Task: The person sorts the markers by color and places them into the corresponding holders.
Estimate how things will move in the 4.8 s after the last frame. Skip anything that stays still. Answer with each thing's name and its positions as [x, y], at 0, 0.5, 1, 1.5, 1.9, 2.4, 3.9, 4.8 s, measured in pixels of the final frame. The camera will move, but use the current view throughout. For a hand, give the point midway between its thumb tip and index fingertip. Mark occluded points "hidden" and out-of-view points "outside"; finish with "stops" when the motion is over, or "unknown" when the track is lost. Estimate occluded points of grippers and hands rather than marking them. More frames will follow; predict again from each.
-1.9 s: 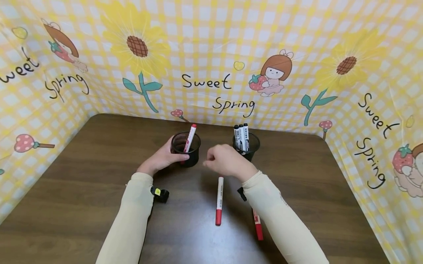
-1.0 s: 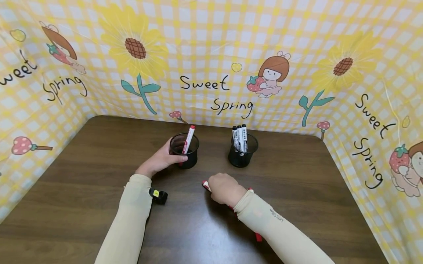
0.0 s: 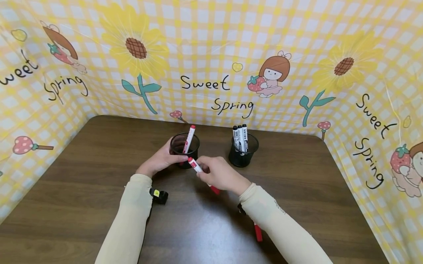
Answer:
white marker with red cap: [204, 175] [200, 158] [197, 148] [195, 138] [195, 132] [188, 134] [175, 144] [189, 146]
right hand: [190, 171] [189, 151] [188, 142] [186, 131] [186, 126] [180, 128] [169, 142] [190, 126]

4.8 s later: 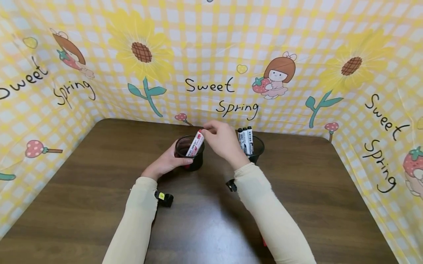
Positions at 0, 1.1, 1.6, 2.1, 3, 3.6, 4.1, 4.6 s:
white marker with red cap: [264, 242] [261, 218] [261, 216] [252, 208] [229, 191] [217, 170] [207, 155] [203, 138]
right hand: [195, 128] [252, 205] [249, 208] [238, 202] [217, 187] [207, 165] [200, 152] [197, 133]

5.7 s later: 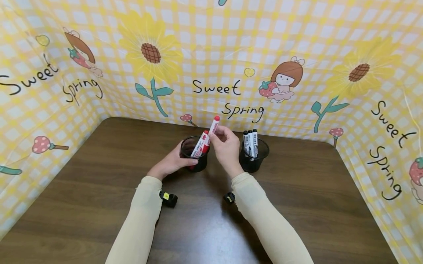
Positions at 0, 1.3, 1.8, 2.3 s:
white marker with red cap: [211, 135] [207, 138] [203, 145] [202, 145]
right hand: [204, 131] [200, 135] [198, 139] [199, 142]

